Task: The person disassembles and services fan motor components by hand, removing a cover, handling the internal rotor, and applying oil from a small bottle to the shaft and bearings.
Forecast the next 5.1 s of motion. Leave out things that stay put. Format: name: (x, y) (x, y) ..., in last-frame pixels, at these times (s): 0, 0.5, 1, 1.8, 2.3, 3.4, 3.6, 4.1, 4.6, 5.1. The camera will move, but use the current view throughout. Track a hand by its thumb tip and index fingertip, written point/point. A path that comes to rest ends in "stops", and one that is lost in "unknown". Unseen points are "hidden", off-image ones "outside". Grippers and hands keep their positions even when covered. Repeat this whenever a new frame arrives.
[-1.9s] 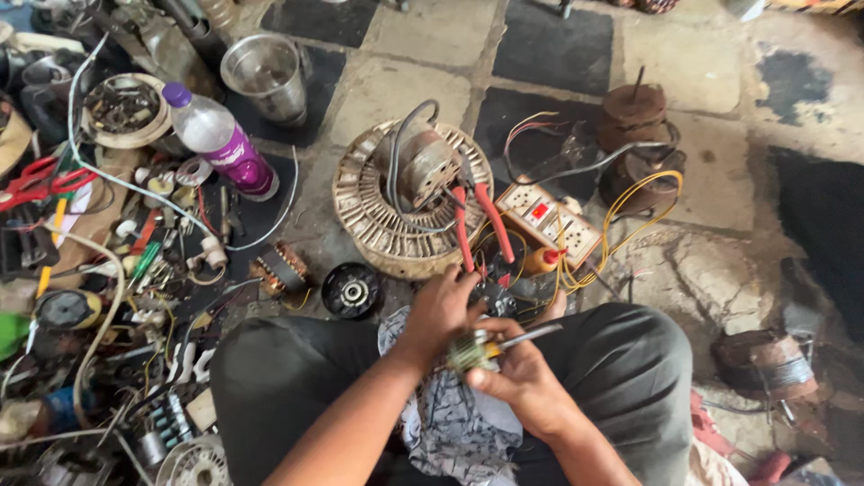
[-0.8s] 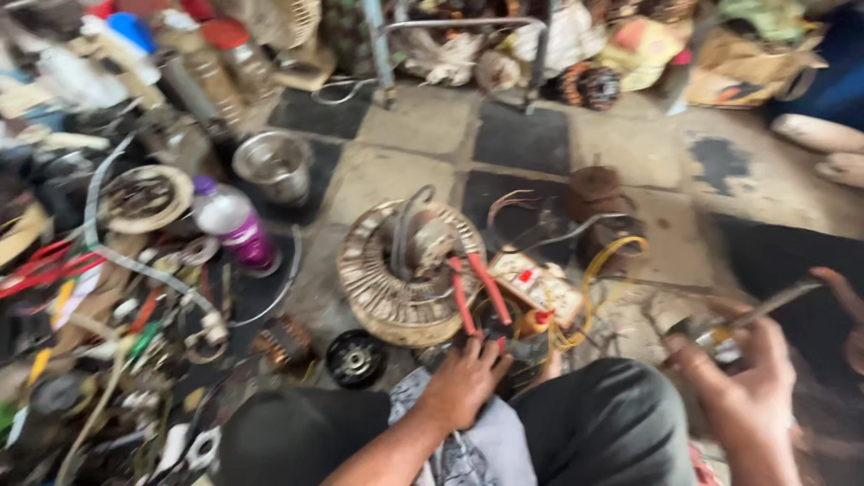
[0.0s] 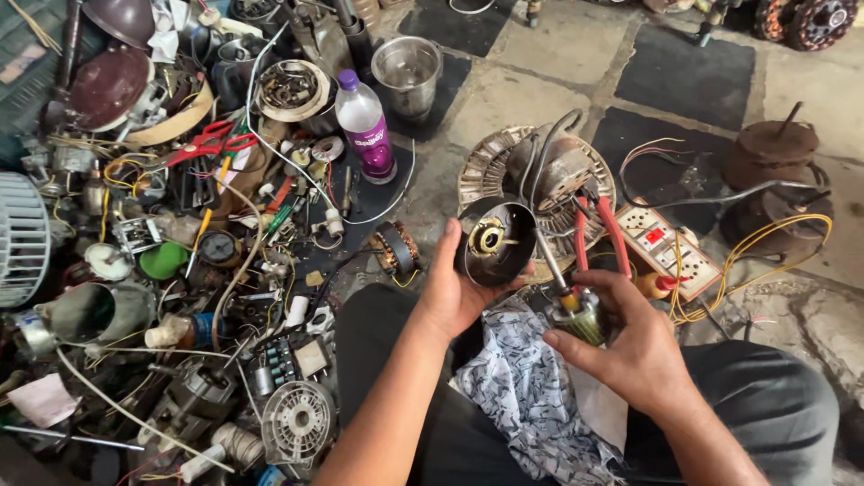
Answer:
green metal rotor with shaft: (579, 321) (575, 320) (577, 309) (568, 300) (569, 304) hidden hidden hidden hidden hidden
black round motor end cover: (494, 242) (510, 256) (521, 268) (548, 284) (548, 288) (582, 315) (579, 312) (575, 312) (576, 315) (572, 318)
left hand: (447, 218)/(513, 227) (465, 229)/(511, 228) (491, 251)/(522, 254) (534, 282)/(552, 269) (531, 283)/(550, 286) (590, 361)/(568, 277) (584, 353)/(566, 276) (578, 351)/(562, 279) (577, 352)/(564, 280) (571, 357)/(560, 289)
right hand: (550, 337)/(580, 274) (544, 340)/(571, 279) (546, 326)/(578, 282) (548, 312)/(559, 292) (549, 313)/(566, 295) (580, 366)/(577, 296) (576, 360)/(571, 305) (571, 363)/(568, 309) (571, 368)/(564, 319) (571, 364)/(566, 326)

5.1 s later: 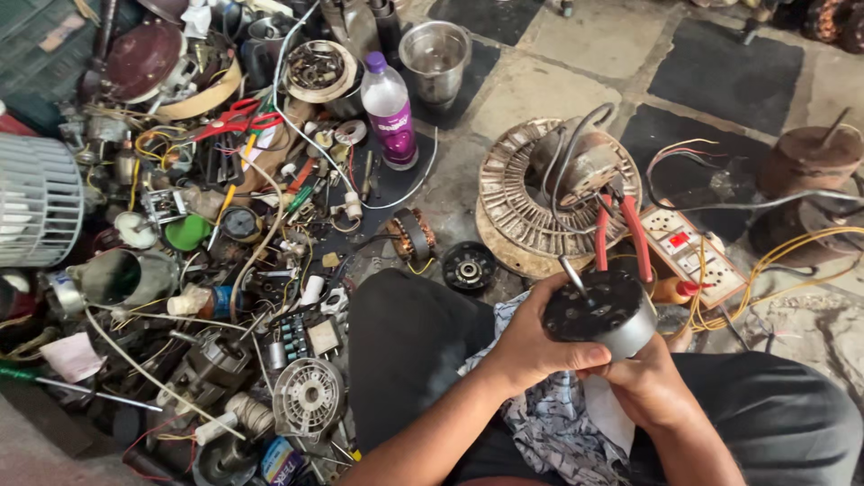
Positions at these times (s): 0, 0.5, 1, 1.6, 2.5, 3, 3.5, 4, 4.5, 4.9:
green metal rotor with shaft: hidden hidden hidden hidden hidden (745, 381) (785, 381) (823, 382) (686, 320) (647, 326)
black round motor end cover: (598, 315) (600, 315) (597, 317) (600, 315) (606, 317) (468, 188) (490, 179) (508, 180) stops
left hand: (597, 353)/(589, 284) (598, 354)/(589, 286) (595, 349)/(586, 286) (594, 355)/(587, 285) (601, 352)/(593, 283) (410, 188)/(472, 188) (444, 164)/(504, 191) (462, 193)/(468, 202) (550, 290)/(546, 282) (612, 306)/(613, 300)
right hand: (592, 361)/(590, 322) (594, 363)/(589, 325) (591, 363)/(588, 325) (591, 364)/(588, 323) (593, 363)/(593, 322) (665, 392)/(680, 354) (799, 394)/(828, 381) (769, 367)/(803, 363) (640, 321)/(690, 294) (603, 337)/(646, 296)

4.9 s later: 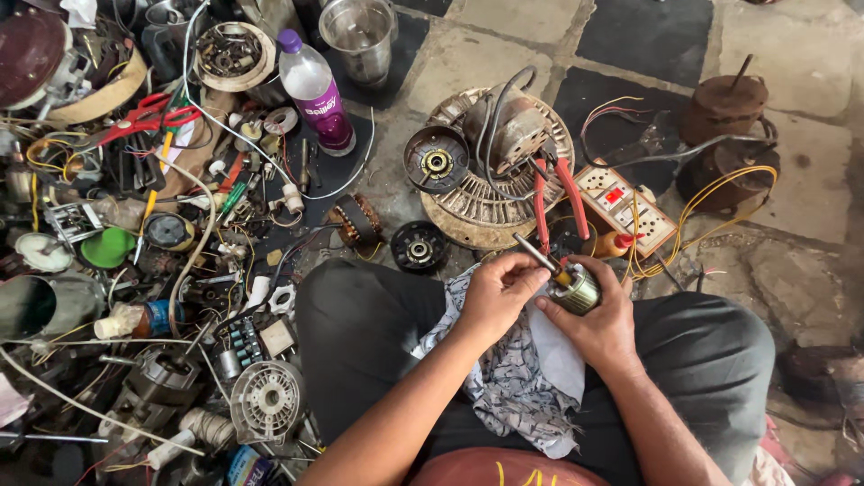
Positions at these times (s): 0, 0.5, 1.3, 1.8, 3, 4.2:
green metal rotor with shaft: (576, 289) (557, 295) (550, 303) (536, 321) (521, 300) (473, 297)
gray patterned cloth: (513, 364) (513, 364) (513, 358) (508, 371) (471, 348) (471, 348)
left hand: (544, 274)/(545, 269) (517, 276)/(519, 267) (486, 286)/(485, 277) (499, 317)/(498, 307) (508, 274)/(523, 273) (473, 270)/(477, 274)
right hand: (539, 305)/(574, 260) (524, 311)/(556, 264) (536, 317)/(557, 260) (528, 337)/(531, 287) (514, 319)/(526, 265) (777, 429)/(816, 432)

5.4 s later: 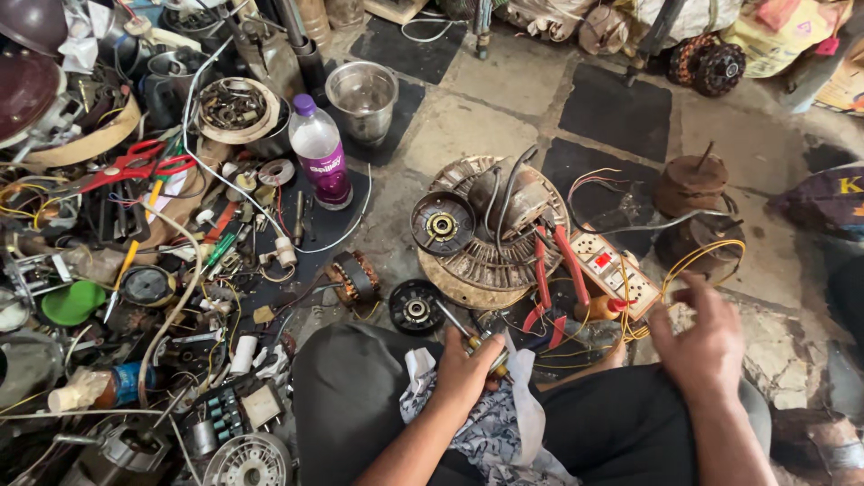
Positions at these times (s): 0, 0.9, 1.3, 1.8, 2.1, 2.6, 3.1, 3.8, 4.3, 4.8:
green metal rotor with shaft: (489, 355) (485, 348) (486, 329) (460, 239) (453, 235) (443, 243) (441, 243) (448, 239) (446, 247) (485, 290)
dark rusty rotor with shaft: hidden hidden hidden hidden hidden hidden hidden outside outside (642, 313)
left hand: (496, 338)/(478, 334) (495, 335)/(476, 329) (486, 308)/(481, 311) (427, 215)/(454, 217) (427, 217)/(442, 212) (426, 221)/(430, 227) (412, 224)/(430, 225) (423, 221)/(440, 221) (427, 224)/(443, 221) (466, 254)/(489, 263)
right hand: (663, 304)/(688, 273) (650, 307)/(656, 287) (643, 300)/(650, 282) (663, 301)/(674, 282) (682, 308)/(693, 291) (845, 343)/(804, 316) outside/(831, 332) outside outside (674, 311)/(643, 298)

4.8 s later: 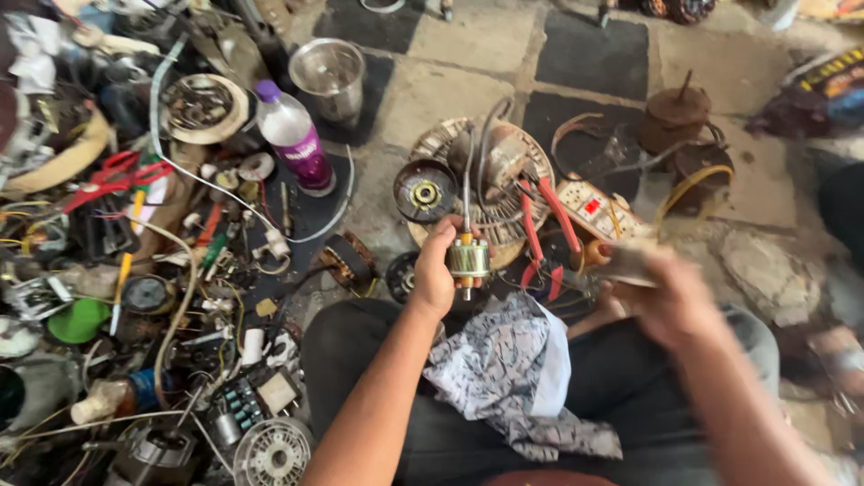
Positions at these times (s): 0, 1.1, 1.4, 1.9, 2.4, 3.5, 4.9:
green metal rotor with shaft: (467, 259) (499, 281) stops
dark rusty rotor with shaft: (628, 263) (533, 286) stops
left hand: (443, 226)/(467, 232) (486, 252)/(502, 260) stops
right hand: (659, 257)/(628, 248) (562, 272)/(523, 276) (560, 272)/(524, 277) (563, 274)/(529, 276) (561, 276)/(527, 283) (561, 277)/(526, 284) (555, 275)/(519, 278)

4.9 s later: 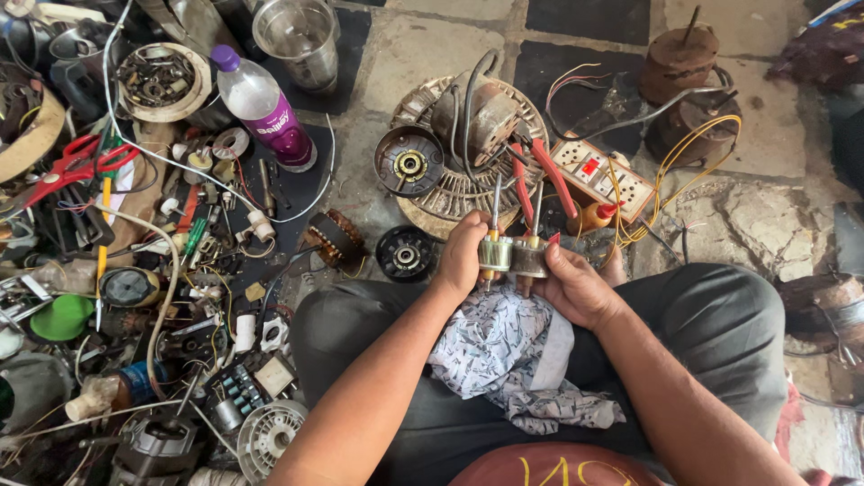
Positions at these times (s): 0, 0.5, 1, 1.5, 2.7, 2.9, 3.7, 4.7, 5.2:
green metal rotor with shaft: (494, 252) (496, 250) (496, 250) (497, 253) hidden hidden (422, 276) hidden hidden
dark rusty rotor with shaft: (529, 258) (533, 253) (531, 254) (532, 257) (546, 253) (517, 267) (515, 266) (492, 254) (424, 235)
left hand: (480, 225)/(498, 230) (482, 221)/(500, 227) (479, 219)/(501, 227) (479, 222)/(501, 229) (474, 268)/(472, 263) (450, 257)/(445, 246) (209, 271)/(208, 273) (474, 236)/(480, 213) (413, 218)/(430, 220)
right hand: (557, 244)/(520, 249) (559, 238)/(528, 241) (559, 239)/(527, 241) (558, 241)/(529, 241) (577, 239)/(546, 230) (542, 254)/(520, 250) (542, 249)/(513, 226) (514, 235)/(490, 236) (524, 241)/(533, 207)

